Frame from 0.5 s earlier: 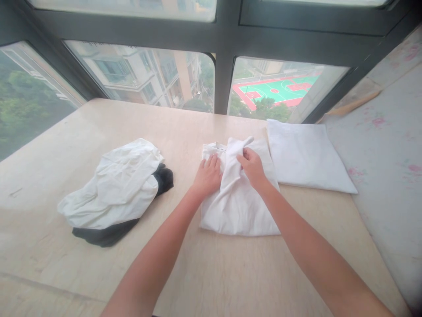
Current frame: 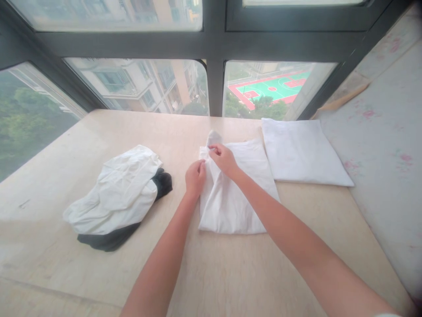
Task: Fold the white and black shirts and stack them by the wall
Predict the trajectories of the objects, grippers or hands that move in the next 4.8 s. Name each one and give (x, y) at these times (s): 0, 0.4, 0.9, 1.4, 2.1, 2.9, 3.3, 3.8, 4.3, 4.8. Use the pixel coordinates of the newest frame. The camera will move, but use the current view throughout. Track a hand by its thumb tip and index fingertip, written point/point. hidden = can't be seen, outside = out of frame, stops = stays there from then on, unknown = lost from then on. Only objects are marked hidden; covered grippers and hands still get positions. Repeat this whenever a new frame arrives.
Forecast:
folded white shirt: (237, 190) (233, 189) (233, 190) (233, 194) (239, 205) outside (420, 72) (308, 147) (310, 147) (298, 148)
left hand: (203, 165)/(207, 166) (201, 166)/(199, 158) (210, 192)/(200, 183) (198, 226)/(191, 216) (209, 235)/(207, 234) (335, 126)/(319, 133) (337, 88)/(317, 92) (275, 171)/(271, 178) (272, 169)/(269, 175) (272, 173)/(268, 179)
right hand: (211, 153)/(209, 151) (214, 161)/(209, 155) (210, 161)/(209, 153) (246, 175)/(242, 165) (282, 229)/(277, 232) unknown

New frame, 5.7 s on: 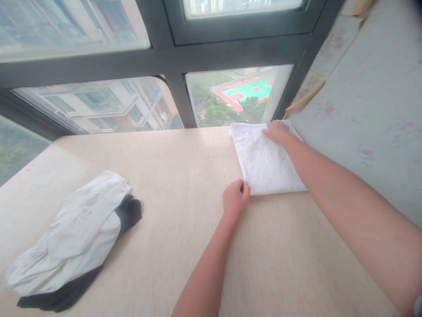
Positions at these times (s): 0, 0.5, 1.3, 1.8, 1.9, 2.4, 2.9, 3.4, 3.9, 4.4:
folded white shirt: (268, 159) (280, 161) stops
white STAY ACTIVE T-shirt: (76, 233) (76, 233) (76, 233) (76, 233) (76, 233) (76, 233) (76, 233) (76, 233) (84, 224) (73, 234)
left hand: (245, 185)/(244, 194) (241, 215)/(240, 223) (186, 263)/(192, 258) (190, 260)/(194, 256) (189, 259)/(194, 255) (189, 261)/(195, 255) (190, 263)/(195, 257) (192, 259)/(196, 252) (97, 224)/(71, 217) (56, 209)/(66, 206)
right hand: (262, 127)/(265, 129) (210, 193)/(205, 183) (216, 296)/(215, 256) (216, 295)/(215, 255) unknown

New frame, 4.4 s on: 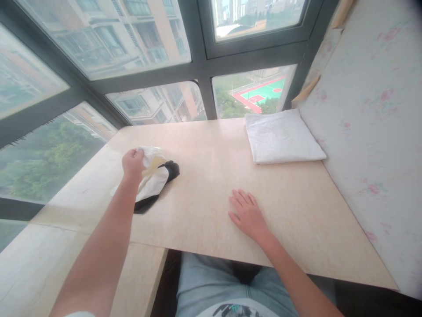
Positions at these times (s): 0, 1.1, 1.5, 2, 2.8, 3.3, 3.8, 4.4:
white STAY ACTIVE T-shirt: (145, 173) (235, 209) (236, 211) (235, 210) (237, 210) (237, 212) (234, 213) (235, 217)
left hand: (144, 151)/(146, 152) (213, 205)/(215, 202) (194, 204)/(195, 199) (183, 200)/(179, 196) (190, 178)/(188, 176) (200, 228)/(200, 233) (199, 233)/(201, 228) (178, 205)/(181, 206)
right hand: (232, 212)/(229, 199) (267, 196)/(267, 188) (284, 199)/(282, 197) (284, 201)/(281, 199) (282, 201)/(279, 199) (271, 191)/(268, 189) (179, 198)/(175, 199) (205, 184)/(203, 174)

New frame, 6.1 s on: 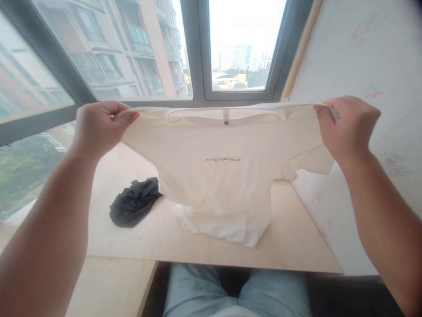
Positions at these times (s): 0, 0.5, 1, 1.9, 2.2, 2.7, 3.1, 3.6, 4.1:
white STAY ACTIVE T-shirt: (221, 176) (223, 173) (224, 172) (222, 201) (220, 203) (219, 199) (223, 199) (223, 199) (220, 197)

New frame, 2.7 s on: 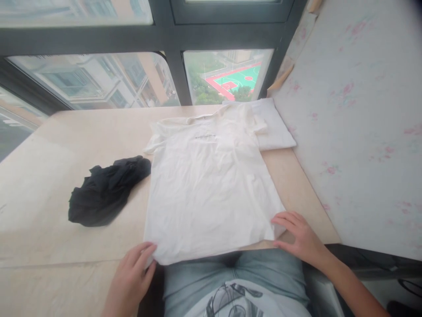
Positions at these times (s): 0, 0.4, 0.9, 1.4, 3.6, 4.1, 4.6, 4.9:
white STAY ACTIVE T-shirt: (210, 180) (215, 180) (214, 180) (211, 179) (217, 158) (215, 168) (214, 177) (212, 182)
left hand: (151, 259)/(155, 249) (146, 264)/(152, 248) (137, 267)/(144, 257) (112, 266)/(113, 254) unknown
right hand: (276, 236)/(273, 222) (278, 235)/(275, 225) (274, 238)/(268, 229) (284, 231)/(272, 224) (308, 88)/(306, 105) unknown

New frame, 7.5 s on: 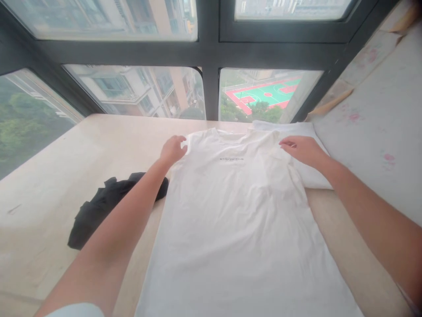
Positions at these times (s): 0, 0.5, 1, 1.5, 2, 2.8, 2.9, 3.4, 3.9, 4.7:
white STAY ACTIVE T-shirt: (236, 216) (233, 200) (230, 193) (231, 193) (227, 198) stops
left hand: (186, 148)/(186, 142) (200, 135)/(196, 135) (200, 133)/(200, 125) (245, 175)/(240, 163) (266, 201)/(265, 185) (265, 199)/(266, 185) (264, 199)/(265, 186) stops
right hand: (283, 146)/(281, 147) (261, 135)/(264, 135) (265, 126)/(265, 120) (280, 144)/(279, 141) (304, 144)/(304, 149) (293, 125)/(290, 126) (287, 122)/(283, 122) (282, 152)/(282, 143) (289, 148)/(285, 146) (276, 135)/(275, 137)

